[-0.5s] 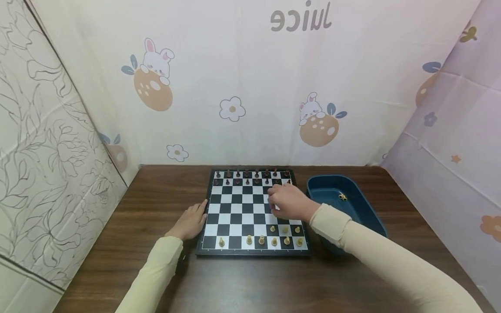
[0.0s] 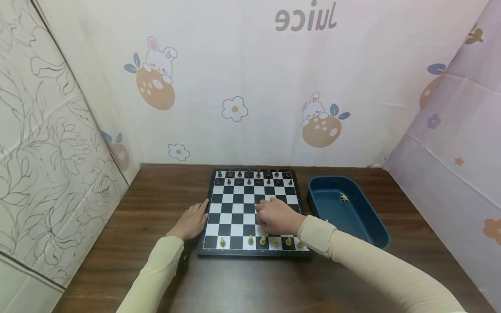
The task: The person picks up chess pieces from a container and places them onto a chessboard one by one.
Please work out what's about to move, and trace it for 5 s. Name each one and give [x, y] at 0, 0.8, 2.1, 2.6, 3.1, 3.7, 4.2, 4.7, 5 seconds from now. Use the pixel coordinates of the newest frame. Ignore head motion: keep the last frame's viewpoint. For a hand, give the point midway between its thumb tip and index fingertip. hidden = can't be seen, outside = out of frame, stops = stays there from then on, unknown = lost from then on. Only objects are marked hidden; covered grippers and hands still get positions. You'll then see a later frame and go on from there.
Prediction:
gold chess pawn: hidden hidden [328, 222] [328, 222] [327, 219] [323, 201] [290, 205] [256, 218] [251, 226]
right hand: [268, 228] [270, 228] [335, 215] [336, 219] [336, 219] [334, 203] [300, 207] [268, 220] [260, 226]

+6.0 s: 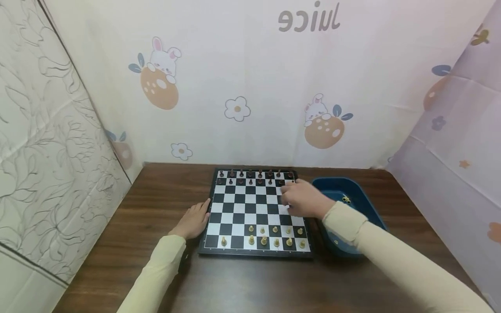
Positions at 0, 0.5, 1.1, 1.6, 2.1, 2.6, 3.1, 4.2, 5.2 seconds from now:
gold chess pawn: hidden hidden hidden [323, 207] [323, 211] [322, 204] [310, 200] [253, 214] [236, 228]
right hand: [294, 211] [334, 206] [331, 208] [331, 210] [334, 212] [332, 207] [321, 203] [259, 217] [240, 229]

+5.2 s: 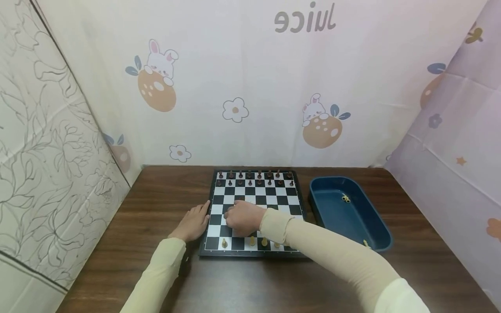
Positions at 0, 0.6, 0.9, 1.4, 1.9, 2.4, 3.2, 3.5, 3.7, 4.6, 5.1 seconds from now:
gold chess bishop: [366, 243] [366, 243] [366, 243] [366, 243] [366, 243] [367, 244] [364, 241] [350, 229] [341, 220] [293, 207] [273, 213]
right hand: [242, 230] [278, 211] [310, 206] [344, 216] [361, 233] [369, 240] [368, 238] [359, 228] [352, 221] [303, 207] [280, 213]

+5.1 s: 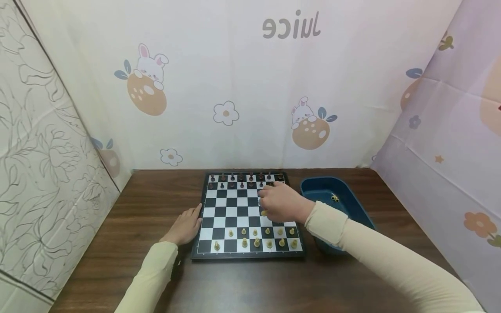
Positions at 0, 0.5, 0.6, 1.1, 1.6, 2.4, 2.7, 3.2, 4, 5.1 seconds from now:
gold chess bishop: [265, 213] [242, 230] [238, 234] [230, 242] stops
gold chess rook: hidden hidden hidden hidden hidden hidden hidden [326, 239] [327, 221] [241, 221]
right hand: [272, 213] [248, 228] [244, 232] [235, 241] [237, 239] [326, 214] [335, 230] [335, 240] [336, 222] [247, 221]

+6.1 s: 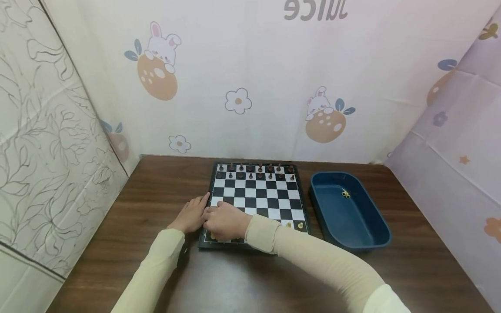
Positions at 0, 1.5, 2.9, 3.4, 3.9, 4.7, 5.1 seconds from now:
gold chess pawn: [344, 193] hidden [343, 192] [343, 194] [343, 195] [334, 193] [329, 191]
right hand: [217, 234] [351, 188] [353, 190] [353, 191] [353, 194] [344, 194] [338, 191]

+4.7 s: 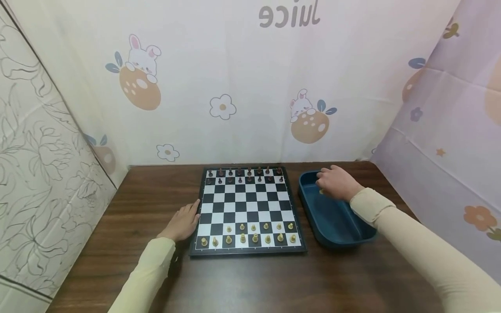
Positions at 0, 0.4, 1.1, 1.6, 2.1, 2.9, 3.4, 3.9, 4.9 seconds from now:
gold chess pawn: [322, 191] [316, 189] [269, 198] [231, 211] [217, 220] [216, 226] stops
right hand: [330, 192] [324, 189] [278, 195] [238, 209] [223, 219] [225, 223] [267, 201] [314, 191] [342, 194]

